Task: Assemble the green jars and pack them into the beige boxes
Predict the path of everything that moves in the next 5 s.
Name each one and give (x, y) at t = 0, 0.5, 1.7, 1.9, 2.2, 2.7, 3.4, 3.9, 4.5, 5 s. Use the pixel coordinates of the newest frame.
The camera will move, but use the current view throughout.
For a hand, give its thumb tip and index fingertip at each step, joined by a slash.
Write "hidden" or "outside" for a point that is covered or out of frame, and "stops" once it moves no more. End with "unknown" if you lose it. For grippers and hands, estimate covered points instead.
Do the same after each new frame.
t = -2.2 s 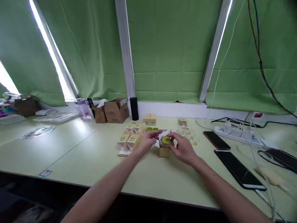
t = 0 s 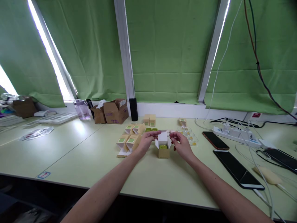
left hand: (154, 141)/(161, 133) (160, 141)/(162, 134) (161, 144)/(161, 134) (161, 143)/(161, 135) (161, 143)/(161, 135) (161, 143)/(160, 135) (162, 143)/(161, 138) (161, 143)/(162, 143) (160, 144)/(161, 144) (160, 148)/(161, 148)
right hand: (170, 138)/(170, 137) (169, 139)/(169, 137) (167, 142)/(168, 137) (166, 142)/(167, 138) (166, 143)/(167, 138) (165, 143)/(167, 138) (166, 143)/(166, 138) (168, 143)/(167, 143) (168, 146)/(168, 146) (168, 147)/(169, 148)

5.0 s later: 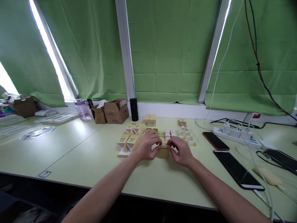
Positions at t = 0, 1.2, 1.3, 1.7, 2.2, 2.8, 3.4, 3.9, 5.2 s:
small beige box: (163, 151) (163, 150) (163, 150) (163, 149) (163, 149) (164, 149) (165, 149) (165, 149) (160, 123)
left hand: (161, 148)/(161, 148) (161, 148)/(157, 151) (161, 147)/(156, 151) (159, 139)/(160, 143) (158, 138)/(155, 146) (158, 138)/(157, 144) (160, 141)/(156, 148) (152, 139)/(155, 145) (159, 123)/(161, 119)
right hand: (168, 147)/(169, 148) (171, 150)/(170, 152) (171, 150)/(170, 153) (171, 150)/(169, 147) (174, 146)/(171, 140) (172, 150)/(169, 148) (172, 145)/(167, 143) (175, 143)/(170, 139) (175, 143)/(170, 138)

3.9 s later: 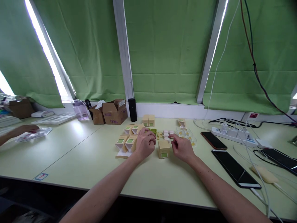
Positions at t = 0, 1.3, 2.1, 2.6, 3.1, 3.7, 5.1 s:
small beige box: (163, 149) (159, 123) (158, 120) hidden hidden (157, 119) (157, 119)
left hand: (151, 140)/(154, 146) (158, 123)/(160, 119) (162, 131)/(162, 127) unknown
right hand: (174, 143)/(169, 139) (173, 143)/(169, 138) (172, 144)/(167, 140) (171, 145)/(167, 140) (171, 146)/(166, 141) (167, 149)/(164, 148) (167, 153)/(165, 154)

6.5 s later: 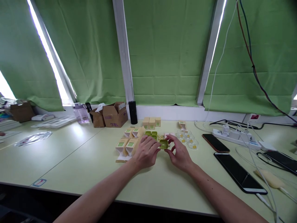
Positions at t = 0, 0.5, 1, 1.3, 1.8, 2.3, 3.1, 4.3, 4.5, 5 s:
green jar shell: (163, 144) (163, 144) (164, 144) (163, 143) (163, 144) (163, 144) (163, 147) (154, 134) stops
left hand: (158, 148)/(160, 147) (158, 148)/(162, 142) (158, 147)/(161, 141) (158, 146)/(160, 138) (160, 148)/(162, 139) (162, 150)/(161, 140) (159, 150)/(166, 143) (150, 134)/(154, 131) stops
right hand: (167, 149)/(166, 137) (167, 149)/(170, 134) (168, 149)/(169, 135) (168, 148)/(165, 140) (167, 144)/(165, 140) (165, 151)/(164, 140) (164, 150)/(164, 142) (163, 150)/(160, 147) (161, 148)/(160, 147) (167, 149)/(163, 151)

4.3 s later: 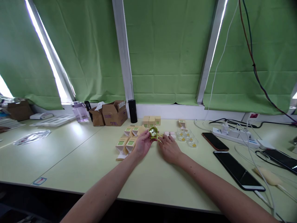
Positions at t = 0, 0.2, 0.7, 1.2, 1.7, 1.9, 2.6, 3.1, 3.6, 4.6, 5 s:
green jar shell: (154, 133) (154, 133) (155, 133) (158, 136) (161, 138) (162, 138) (163, 140) stops
small yellow loop: hidden (161, 137) (163, 137) (166, 136) (170, 136) (168, 137) (166, 140) (166, 142) hidden hidden hidden
left hand: (150, 133)/(154, 130) (150, 133)/(154, 131) (152, 134)/(155, 129) (157, 139)/(158, 132) (160, 142)/(160, 134) (161, 143)/(161, 134) (163, 147)/(162, 136) (164, 149)/(163, 136) (165, 150)/(164, 138) (164, 150)/(163, 137) (164, 147)/(162, 135)
right hand: (162, 148)/(160, 146) (161, 146)/(160, 146) (166, 147)/(163, 149) (169, 138)/(168, 137) (172, 134)/(171, 139) (170, 137)/(170, 137) (169, 141)/(167, 140) (170, 142)/(167, 140) (169, 142)/(166, 142) (169, 143)/(164, 140) (168, 146)/(165, 134)

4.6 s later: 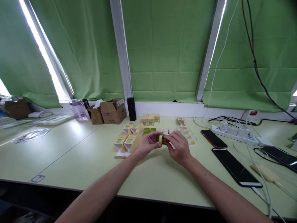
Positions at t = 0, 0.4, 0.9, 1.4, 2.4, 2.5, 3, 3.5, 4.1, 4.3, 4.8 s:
left hand: (163, 147)/(162, 135) (163, 144)/(161, 133) (160, 139)/(159, 136) (162, 139)/(160, 141) (162, 139)/(159, 140) (161, 139)/(159, 140) (161, 138)/(159, 140) (160, 138)/(158, 140) (159, 137)/(158, 140) (157, 135)/(156, 137) (161, 143)/(161, 133)

